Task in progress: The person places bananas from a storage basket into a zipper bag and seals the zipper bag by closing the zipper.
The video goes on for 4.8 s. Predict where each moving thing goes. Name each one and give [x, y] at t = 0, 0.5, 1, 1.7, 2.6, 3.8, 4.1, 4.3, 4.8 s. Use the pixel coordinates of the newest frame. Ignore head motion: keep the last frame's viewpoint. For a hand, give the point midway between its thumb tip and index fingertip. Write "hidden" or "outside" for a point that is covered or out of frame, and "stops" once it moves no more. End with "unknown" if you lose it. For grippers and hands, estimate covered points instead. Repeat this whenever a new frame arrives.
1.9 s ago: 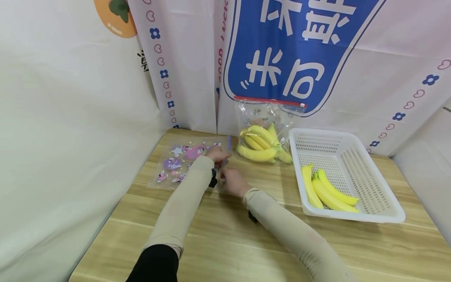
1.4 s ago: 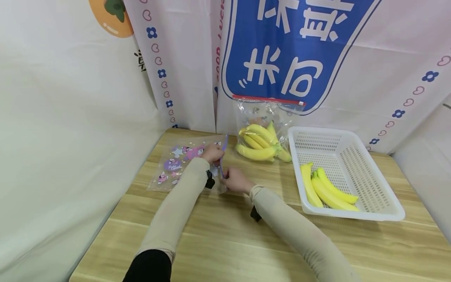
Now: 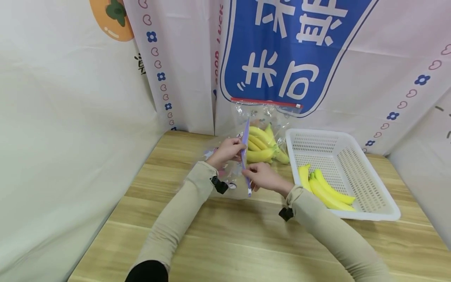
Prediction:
clear cartoon-print bag with purple zipper: [225, 169] [236, 169] [237, 170] [237, 170] [242, 171] [245, 171] stops
left hand: [238, 148] [248, 149] [250, 149] [250, 152] [241, 153] [238, 150] [237, 149] [235, 149] [231, 149]
right hand: [238, 176] [249, 178] [248, 177] [252, 174] [261, 174] [273, 159] [276, 157] stops

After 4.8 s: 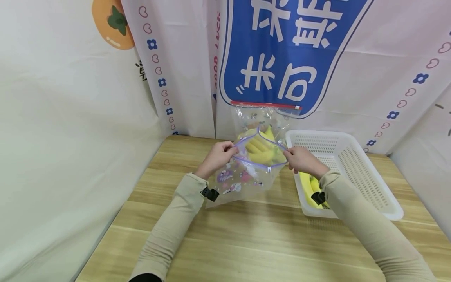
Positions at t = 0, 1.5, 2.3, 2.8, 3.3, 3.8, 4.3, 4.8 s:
clear cartoon-print bag with purple zipper: [245, 170] [245, 173] [243, 173] [240, 173] stops
right hand: [279, 157] [274, 164] [305, 159] [316, 165] [317, 170] [315, 173] [313, 177] [311, 168]

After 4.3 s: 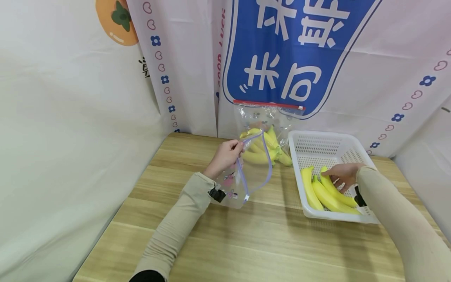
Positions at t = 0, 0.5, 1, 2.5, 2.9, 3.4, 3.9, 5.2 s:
yellow banana: [334, 192] [332, 186] [322, 170] [290, 150] [280, 150] [265, 147] [262, 148] [257, 154]
right hand: [315, 178] [314, 169] [308, 156] [284, 131] [274, 130] [264, 128] [264, 126] [263, 140]

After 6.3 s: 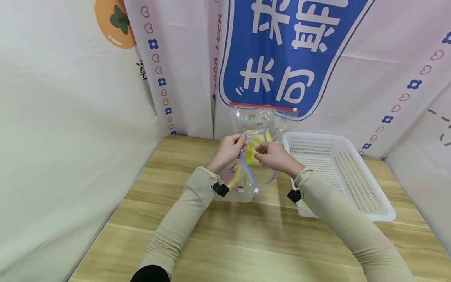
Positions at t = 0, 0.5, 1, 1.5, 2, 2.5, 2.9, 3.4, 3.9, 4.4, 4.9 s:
large yellow banana with green stem: [323, 200] [323, 200] [323, 200] [323, 200] [323, 200] [323, 200] [324, 201] [321, 199] [317, 194] [314, 186] [309, 168]
right hand: [248, 153] [256, 150] [283, 147] [302, 161] [303, 172] [303, 182] [303, 188] [303, 186] [301, 178] [302, 166] [302, 149]

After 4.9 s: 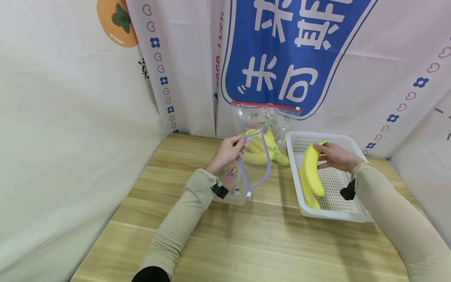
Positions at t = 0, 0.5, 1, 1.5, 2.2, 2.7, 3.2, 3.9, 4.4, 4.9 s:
large yellow banana with green stem: [311, 168] [304, 157] [289, 153] [277, 147] [262, 154] [256, 157] [250, 165] [246, 179] [243, 180] [242, 181]
right hand: [305, 149] [304, 136] [294, 130] [289, 125] [270, 136] [263, 143] [255, 155] [253, 165] [281, 145] [301, 149]

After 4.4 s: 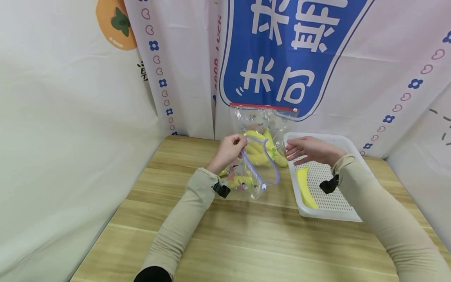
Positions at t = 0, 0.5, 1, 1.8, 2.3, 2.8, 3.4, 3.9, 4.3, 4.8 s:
yellow banana: [304, 188] [304, 188] [304, 188] [304, 188] [304, 188] [306, 185] [303, 184] [309, 183] [311, 179] [314, 177]
right hand: [279, 146] [299, 149] [304, 159] [298, 169] [297, 170] [295, 171] [291, 175] [292, 170] [293, 165] [294, 162]

